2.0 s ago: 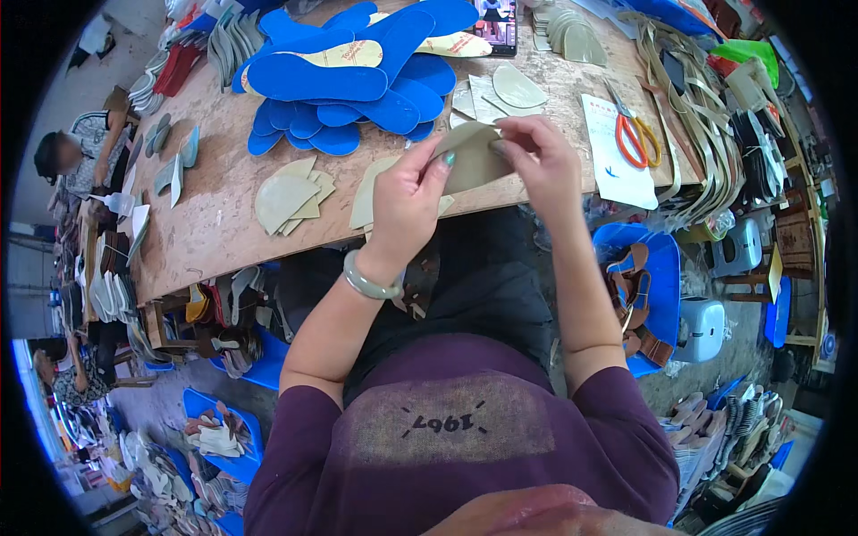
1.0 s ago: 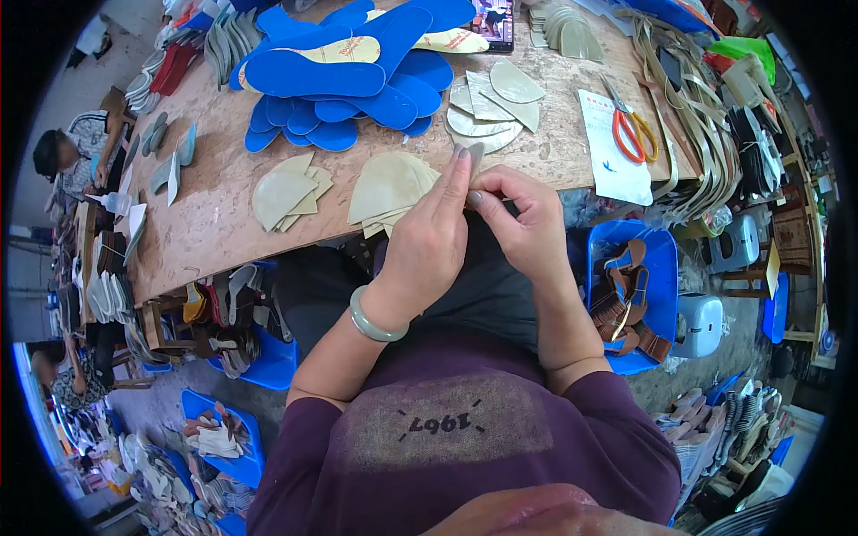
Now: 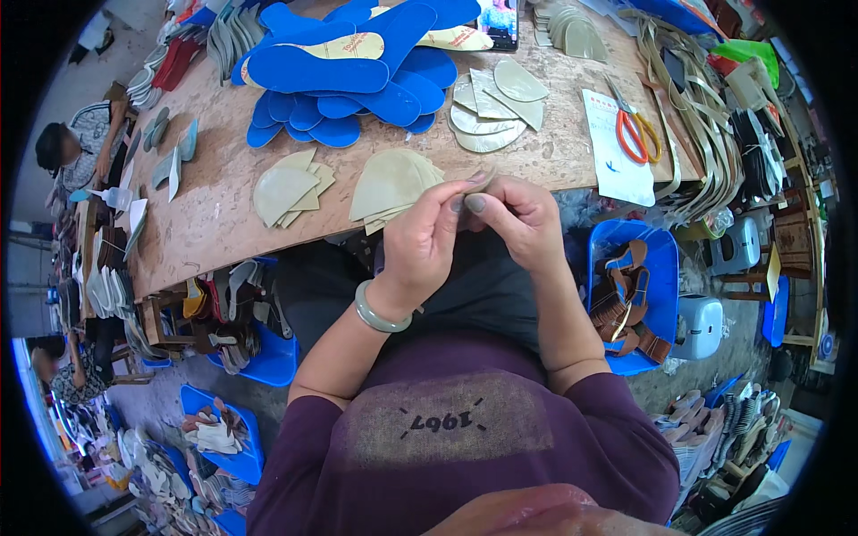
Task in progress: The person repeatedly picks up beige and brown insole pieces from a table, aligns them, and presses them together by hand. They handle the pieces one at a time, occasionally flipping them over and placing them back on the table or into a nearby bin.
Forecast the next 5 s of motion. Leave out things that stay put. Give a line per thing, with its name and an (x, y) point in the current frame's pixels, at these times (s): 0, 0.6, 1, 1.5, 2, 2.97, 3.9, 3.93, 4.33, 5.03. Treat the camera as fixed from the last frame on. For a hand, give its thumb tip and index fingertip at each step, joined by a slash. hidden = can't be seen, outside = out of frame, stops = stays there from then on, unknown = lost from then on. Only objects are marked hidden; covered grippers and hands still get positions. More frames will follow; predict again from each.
beige and brown half-round insole piece: (477, 185) (440, 189) (429, 177) (461, 246) (468, 197) (467, 189) (451, 223) (455, 227) (403, 246) (283, 186)
beige and brown half-round insole piece: hidden (443, 154) (444, 158) (457, 175) (471, 195) (469, 188) (463, 219) (469, 219) (478, 212) (448, 201)
clear plastic backing film: hidden (459, 213) (499, 236) hidden hidden hidden hidden hidden hidden hidden
left hand: (457, 200)/(464, 184) (409, 152)/(428, 152) (396, 143)/(408, 136) (448, 216)/(442, 200) (468, 237)/(459, 193) (454, 220)/(456, 192) (429, 210)/(425, 155) (434, 217)/(434, 164) (368, 213)/(355, 197) (401, 210)/(399, 168)
right hand: (475, 203)/(481, 214) (476, 227)/(495, 243) (530, 271)/(545, 283) (525, 235)/(512, 228) (476, 197)/(472, 194) (471, 197)/(462, 194) (479, 211)/(477, 208) (479, 213)/(475, 211) (519, 196)/(497, 185) (470, 207)/(473, 206)

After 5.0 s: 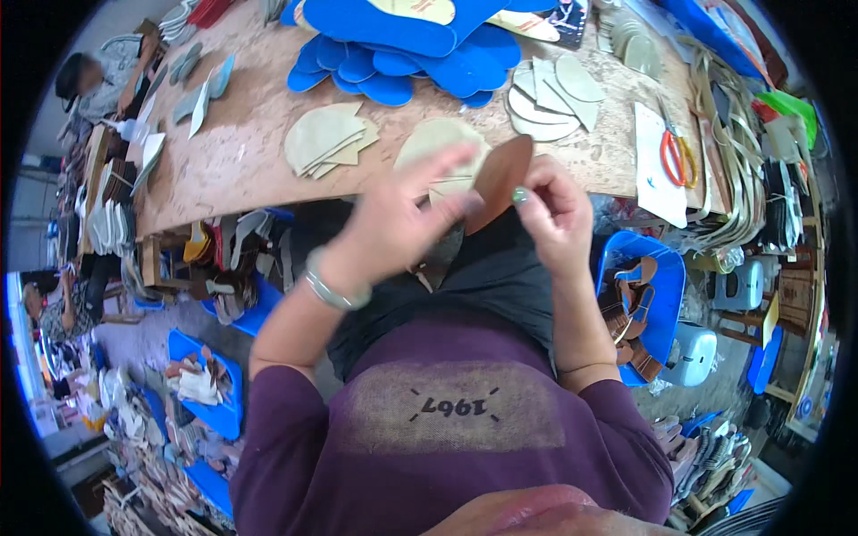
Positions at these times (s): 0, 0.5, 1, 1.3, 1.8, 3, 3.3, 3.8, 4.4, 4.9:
beige and brown half-round insole piece: (499, 182) (495, 133) (479, 134) (495, 131) (444, 147) (476, 179) (464, 193) (466, 195) (314, 139) (363, 116)
clear plastic backing film: hidden hidden hidden hidden hidden hidden hidden (478, 209) (389, 199) hidden
left hand: (451, 182)/(456, 138) (476, 189)/(486, 149) (467, 184)/(458, 138) (481, 187)/(477, 145) (418, 138)/(426, 130) (449, 200)/(455, 185) (451, 208)/(454, 183) (441, 206)/(454, 192) (289, 113)/(307, 106) (332, 87)/(343, 85)
right hand: (520, 193)/(524, 192) (512, 147)/(501, 133) (498, 137)/(494, 129) (512, 142)/(505, 132) (451, 146)/(443, 148) (474, 199)/(477, 204) (462, 208)/(476, 217) (466, 216)/(473, 220) (421, 227)/(444, 241) (577, 241)/(580, 247)

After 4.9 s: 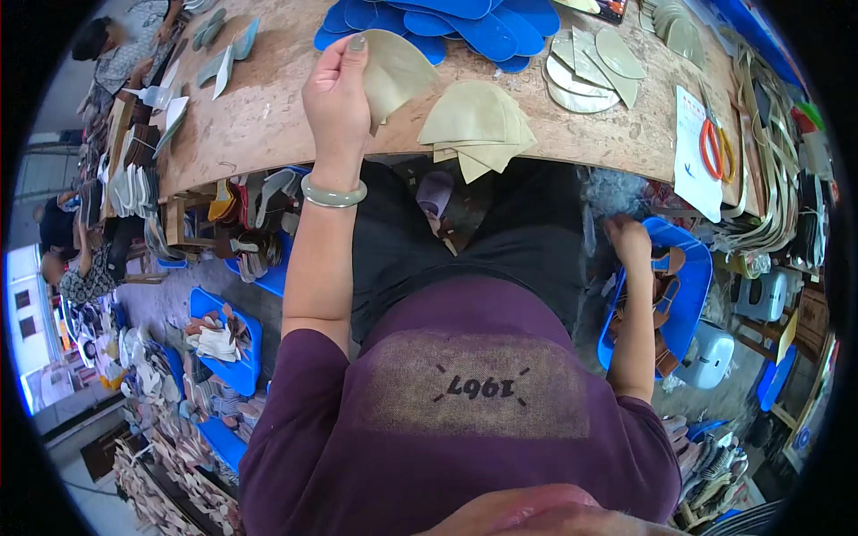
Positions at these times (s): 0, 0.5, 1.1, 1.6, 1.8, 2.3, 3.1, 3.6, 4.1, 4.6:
beige and brown half-round insole piece: (395, 74) (504, 179) (465, 112) stops
beige and brown half-round insole piece: (618, 54) (618, 54) (618, 54) (616, 47) (616, 45) (505, 129) (491, 138) (504, 133) (477, 117) (549, 212)
beige and brown half-round insole piece: hidden hidden hidden hidden hidden (519, 128) (502, 139) (494, 116) hidden hidden
left hand: (363, 43)/(375, 42) (497, 142)/(503, 131) (475, 95)/(481, 66) (546, 117)/(555, 83) (547, 140)/(558, 109) (496, 159)/(501, 101) (482, 166)/(490, 101) (474, 126)/(497, 110) (424, 93)/(440, 79) (516, 147)/(534, 127)
right hand: (610, 223)/(612, 229) (523, 177)/(523, 149) (617, 74)/(617, 70) (616, 62)/(615, 58) (614, 67)/(617, 69) (513, 137)/(509, 133) (510, 150)/(502, 145) (508, 149)/(506, 145) (551, 186)/(545, 202) (560, 201)/(560, 178)

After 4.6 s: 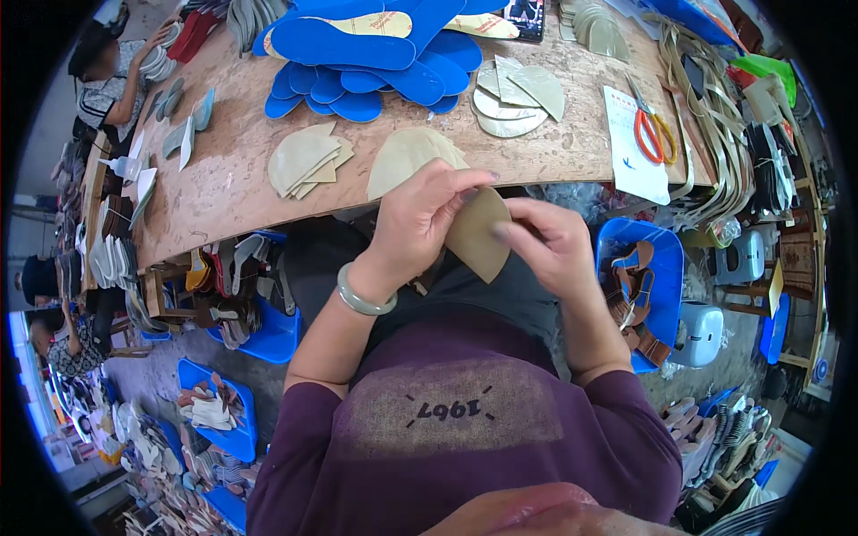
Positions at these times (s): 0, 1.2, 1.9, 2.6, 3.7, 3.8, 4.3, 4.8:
beige and brown half-round insole piece: (480, 233) (469, 170) (449, 194) (456, 181) (333, 148) (339, 159) (293, 161) (300, 163)
beige and brown half-round insole piece: hidden (473, 162) (455, 181) (465, 177) (537, 194) (539, 196) (534, 201) (514, 217)
clear plastic backing film: hidden hidden (451, 181) (452, 214) hidden hidden hidden hidden
left hand: (449, 183)/(461, 161) (446, 206)/(458, 166) (428, 176)/(441, 173) (437, 185)/(445, 183) (317, 126)/(309, 108) (324, 129)/(325, 106) (257, 142)/(257, 134) (285, 132)/(288, 121)
right hand: (500, 222)/(497, 201) (472, 190)/(462, 187) (463, 186)/(460, 186) (462, 197)/(477, 209) (557, 200)/(554, 201) (560, 204)/(557, 206) (549, 206)/(558, 218) (531, 219)/(536, 230)

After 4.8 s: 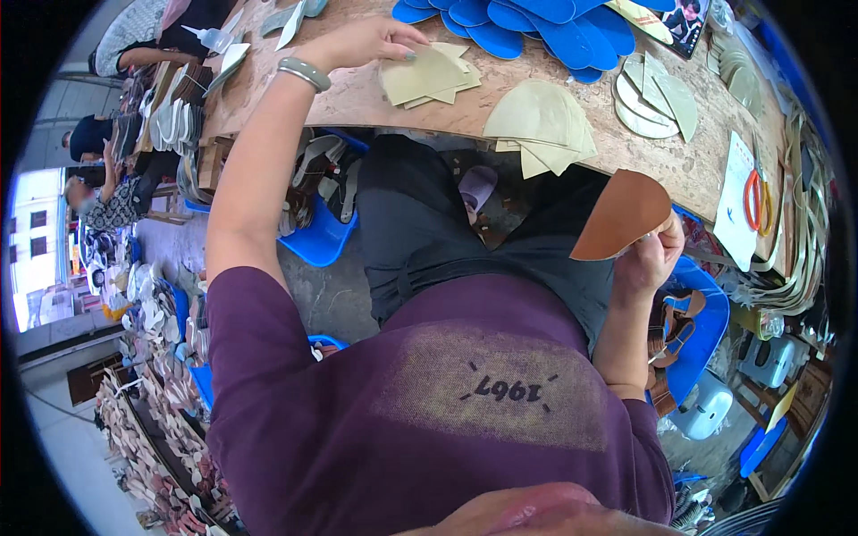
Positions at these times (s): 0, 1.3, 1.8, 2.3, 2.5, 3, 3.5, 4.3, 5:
beige and brown half-round insole piece: (622, 214) (541, 87) (527, 108) stops
beige and brown half-round insole piece: (678, 103) (678, 103) (678, 103) (670, 88) (706, 77) (534, 145) (536, 123) (533, 146) (441, 60)
clear plastic backing film: hidden hidden hidden hidden hidden hidden hidden (561, 168) (526, 220)
left hand: (412, 39)/(418, 30) (521, 64)/(530, 72) (534, 106)/(551, 83) (520, 504)/(537, 517) (631, 392)/(672, 352) (528, 176)/(543, 118) (526, 160)/(554, 112) (527, 141)/(551, 137) (407, 37)/(428, 37)
right hand: (640, 224)/(639, 237) (635, 239)/(639, 241) (677, 123)/(681, 111) (683, 92)/(686, 93) (713, 95)/(714, 81) (549, 154)/(551, 144) (565, 147)/(555, 138) (571, 178)/(560, 162) (511, 223)/(517, 218)

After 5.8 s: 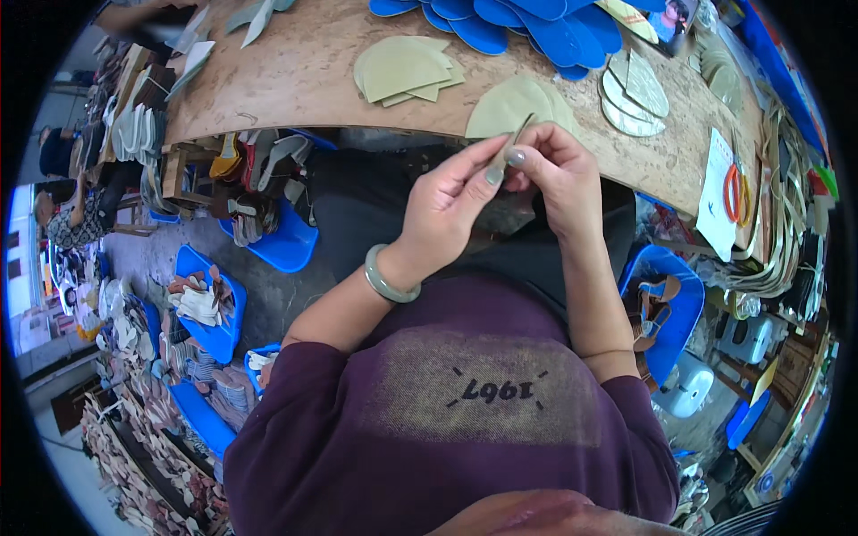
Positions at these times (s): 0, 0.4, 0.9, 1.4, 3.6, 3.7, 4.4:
beige and brown half-round insole piece: (512, 145) (472, 131) (338, 55) (427, 110) (426, 74) stops
beige and brown half-round insole piece: (517, 145) (522, 155) (615, 135) (591, 145) (581, 153) (580, 153) (558, 160)
left hand: (498, 177)/(506, 141) (436, 127)/(459, 113) (321, 81)/(320, 72) (422, 82)/(421, 57) (555, 177)/(569, 153) (558, 176)/(568, 155) (545, 148)/(549, 146)
right hand: (510, 147)/(517, 153) (542, 139)/(543, 135) (648, 151)/(649, 149) (609, 161)/(613, 160) (579, 166)/(569, 162) (576, 167)/(568, 162) (571, 169)/(566, 166)

